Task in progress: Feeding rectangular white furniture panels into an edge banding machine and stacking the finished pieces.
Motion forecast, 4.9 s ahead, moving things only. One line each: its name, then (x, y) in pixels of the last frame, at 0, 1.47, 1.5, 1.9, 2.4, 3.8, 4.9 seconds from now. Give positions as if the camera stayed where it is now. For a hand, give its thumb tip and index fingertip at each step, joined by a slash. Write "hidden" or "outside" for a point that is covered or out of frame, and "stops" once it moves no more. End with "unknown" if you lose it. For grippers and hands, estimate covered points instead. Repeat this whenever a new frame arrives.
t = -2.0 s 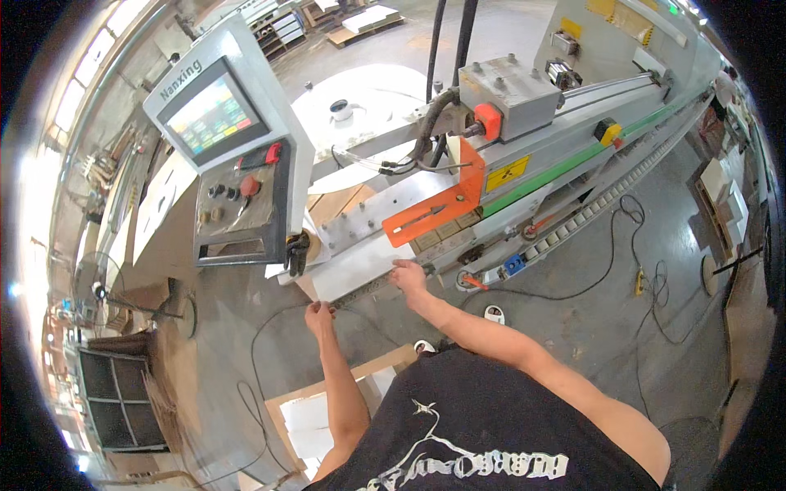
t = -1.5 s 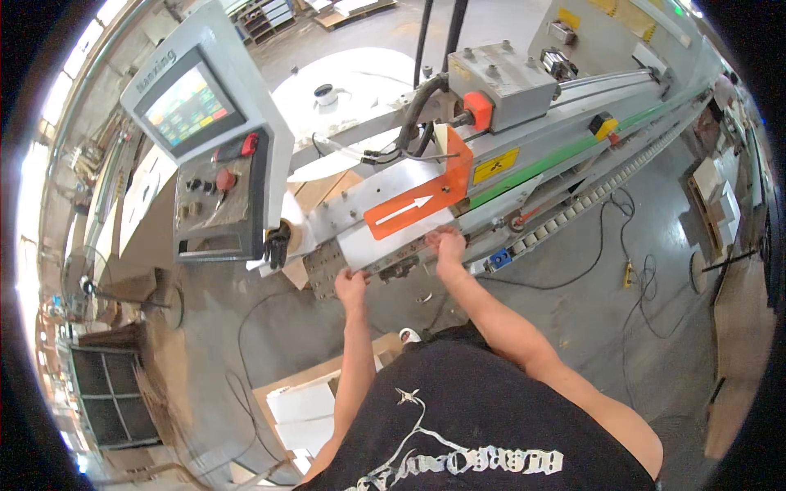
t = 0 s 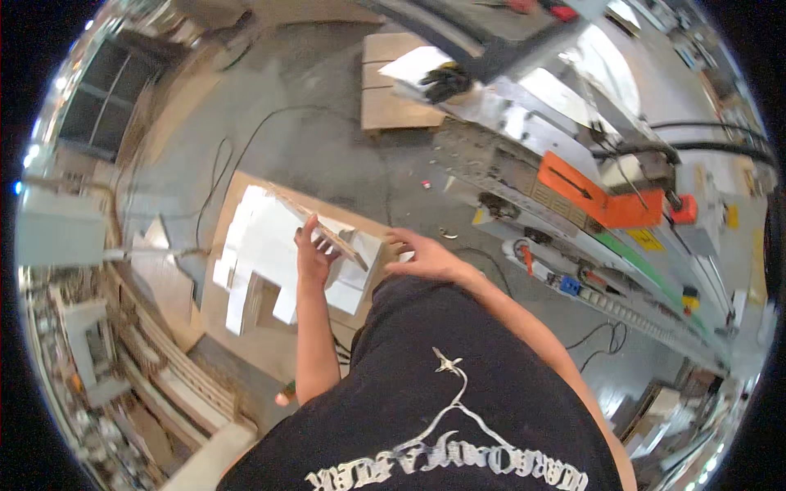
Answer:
white rectangular panel: (319, 228) (528, 183) (534, 188) (559, 205) hidden hidden hidden
white rectangular panel: hidden hidden hidden hidden (298, 236) (303, 196) (489, 158)
left hand: (314, 221)/(307, 226) (478, 171)/(470, 159) (488, 176)/(479, 162) (524, 201)/(520, 184) (289, 237)/(264, 242) (300, 219)/(300, 215) (433, 148)/(424, 144)
right hand: (393, 266)/(392, 239) (543, 216)/(550, 209) (551, 220)/(558, 213) (572, 243)/(578, 234) (509, 255)/(505, 249) (451, 242)/(445, 238) (503, 191)/(501, 183)

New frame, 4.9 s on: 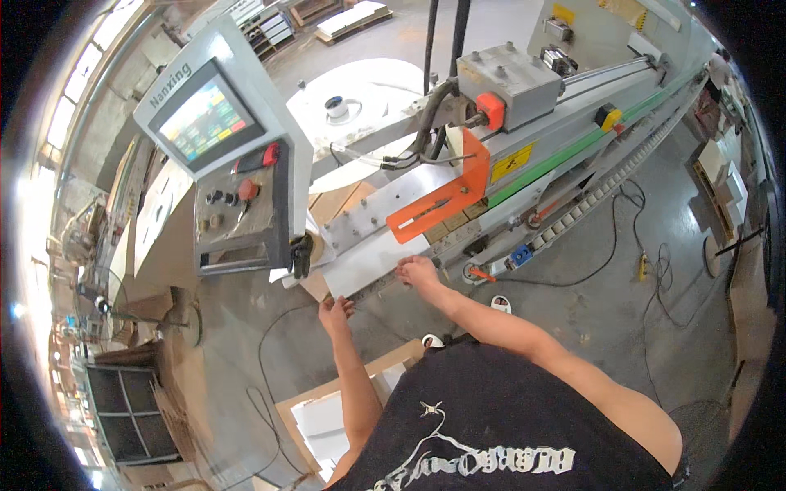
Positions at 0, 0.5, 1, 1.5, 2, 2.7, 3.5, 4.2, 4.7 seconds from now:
white rectangular panel: (373, 260) (428, 235) (462, 214) hidden hidden hidden hidden hidden hidden
white rectangular panel: hidden hidden (347, 441) (347, 441) (341, 455) (352, 278) (402, 251) hidden hidden
left hand: (340, 295)/(335, 298) (399, 274)/(397, 268) (410, 289)/(406, 282) (348, 433)/(344, 454) (337, 461)/(343, 460) (358, 286)/(363, 290) (375, 285)/(365, 283) (336, 362)/(333, 361) (356, 445)/(368, 450)
right hand: (404, 268)/(399, 263) (464, 234)/(461, 226) (486, 241)/(482, 235) (438, 308)/(434, 308) (385, 347)/(382, 348) (394, 319)/(391, 321) (439, 252)/(436, 245) (480, 261)/(474, 257) (398, 318)/(394, 318)

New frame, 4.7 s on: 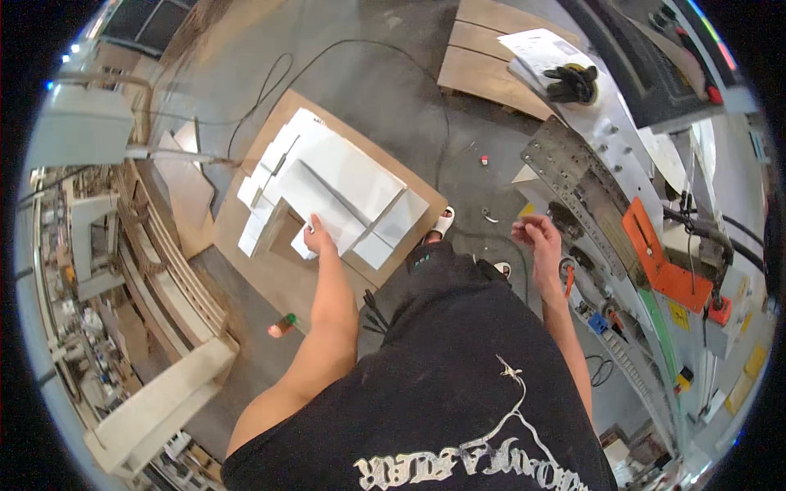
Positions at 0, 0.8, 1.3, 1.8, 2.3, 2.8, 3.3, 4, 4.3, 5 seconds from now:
white rectangular panel: (317, 206) (498, 139) (592, 186) (604, 199) (630, 259) hidden hidden hidden hidden hidden
white rectangular panel: hidden hidden hidden hidden hidden (324, 204) (320, 206) (325, 213) (319, 213) (307, 202)
left hand: (313, 213)/(312, 226) (476, 165)/(473, 148) (522, 150)/(509, 151) (530, 170)/(522, 144) (580, 242)/(586, 219) (396, 150)/(392, 147) (314, 212)/(315, 230) (291, 180)/(286, 183) (283, 184)/(276, 190) (281, 197)/(275, 202)
right hand: (531, 226)/(525, 218) (523, 193)/(518, 185) (584, 233)/(577, 227) (592, 227)/(593, 222) (620, 281)/(625, 277) (563, 278)/(560, 268) (526, 206)/(519, 200) (479, 229)/(476, 234) (307, 487)/(311, 433) (355, 342)/(392, 305)

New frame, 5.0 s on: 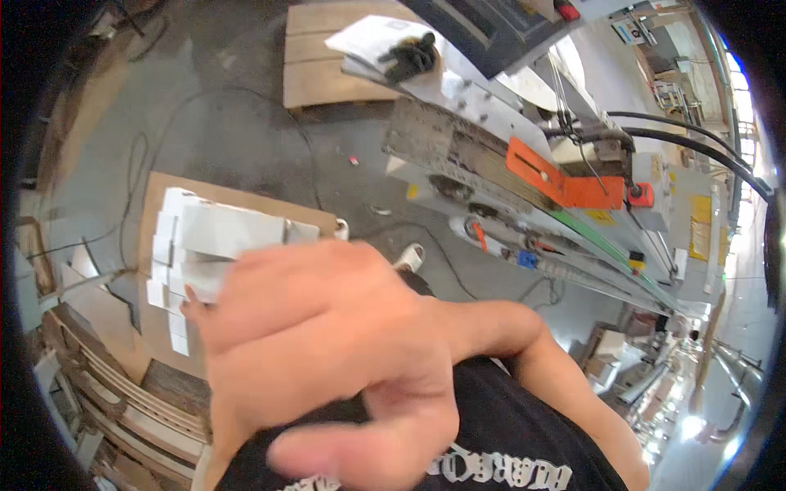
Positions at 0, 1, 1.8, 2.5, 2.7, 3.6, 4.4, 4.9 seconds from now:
white rectangular panel: (211, 277) (235, 287) (377, 142) (476, 154) (516, 180) hidden hidden hidden
white rectangular panel: hidden hidden hidden hidden hidden (248, 290) (218, 280) (242, 304)
left hand: (187, 283)/(184, 290) (194, 310)/(203, 302) (287, 119)/(283, 124) (398, 141)/(391, 131) (460, 176)/(457, 165) (300, 258)/(293, 257) (241, 261)/(219, 299) (246, 299)/(234, 308)
right hand: (299, 450)/(311, 401) (339, 300)/(341, 293) (379, 225)/(374, 222) (461, 178)/(459, 169) (500, 199)/(502, 192) (481, 239)/(475, 235) (455, 249)/(448, 246) (430, 259)/(425, 251)

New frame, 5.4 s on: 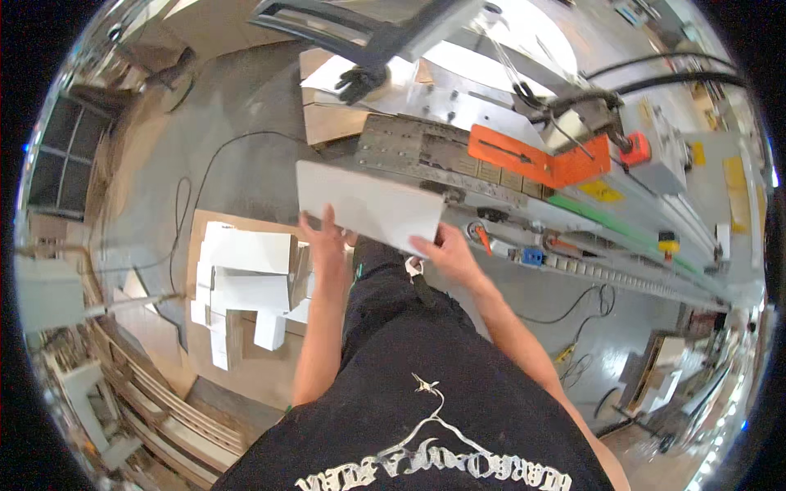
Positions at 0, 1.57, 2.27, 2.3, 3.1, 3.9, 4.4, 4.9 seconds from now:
white rectangular panel: (368, 206) (504, 176) hidden hidden hidden hidden hidden hidden
white rectangular panel: (250, 291) (250, 291) (249, 295) (251, 294) (342, 223) (415, 155) (436, 147) (497, 173)
left hand: (334, 209)/(308, 213) (453, 177)/(450, 162) (259, 293)/(263, 313) (260, 294)/(266, 313) (358, 245)/(351, 233) (357, 162)/(340, 160) (365, 156)/(359, 146) (443, 175)/(442, 159)
right hand: (416, 239)/(413, 234) (537, 213)/(536, 201) (440, 255)/(431, 251) (438, 255)/(429, 250) (391, 243)/(387, 240) (438, 191)/(431, 185) (451, 181)/(451, 170) (519, 203)/(524, 198)

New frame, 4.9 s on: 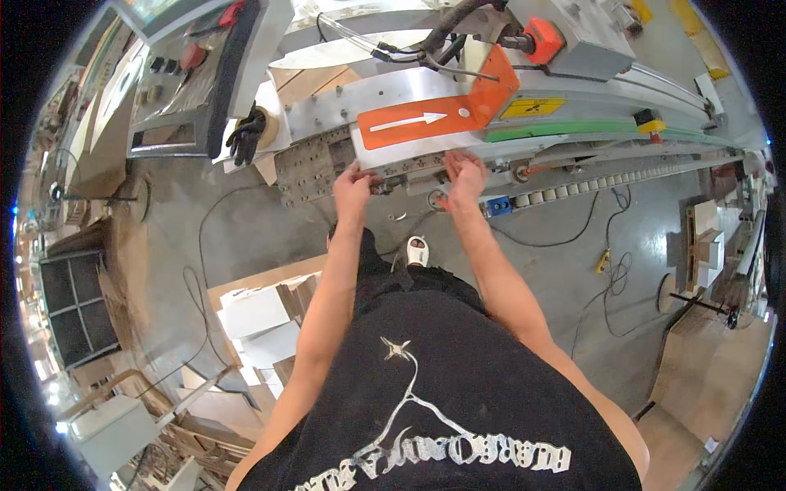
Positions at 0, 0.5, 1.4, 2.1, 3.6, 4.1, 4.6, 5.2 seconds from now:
white rectangular panel: (255, 312) (255, 312) (267, 288) (326, 175) (449, 136) hidden hidden hidden
white rectangular panel: hidden hidden (247, 321) (247, 321) (247, 321) (246, 318) (252, 297) (321, 201)
left hand: (367, 176)/(361, 159) (288, 236)/(282, 238) (276, 285)/(267, 294) (274, 202)/(266, 201) (358, 184)/(351, 173) (272, 287)/(256, 321) (257, 306)/(263, 299) (267, 229)/(254, 228)
right hand: (457, 161)/(461, 152) (454, 203)/(449, 198) (346, 294)/(337, 275) (389, 188)/(377, 189) (481, 173)/(476, 164) (425, 233)/(418, 231) (357, 284)/(350, 265) (387, 199)/(379, 199)

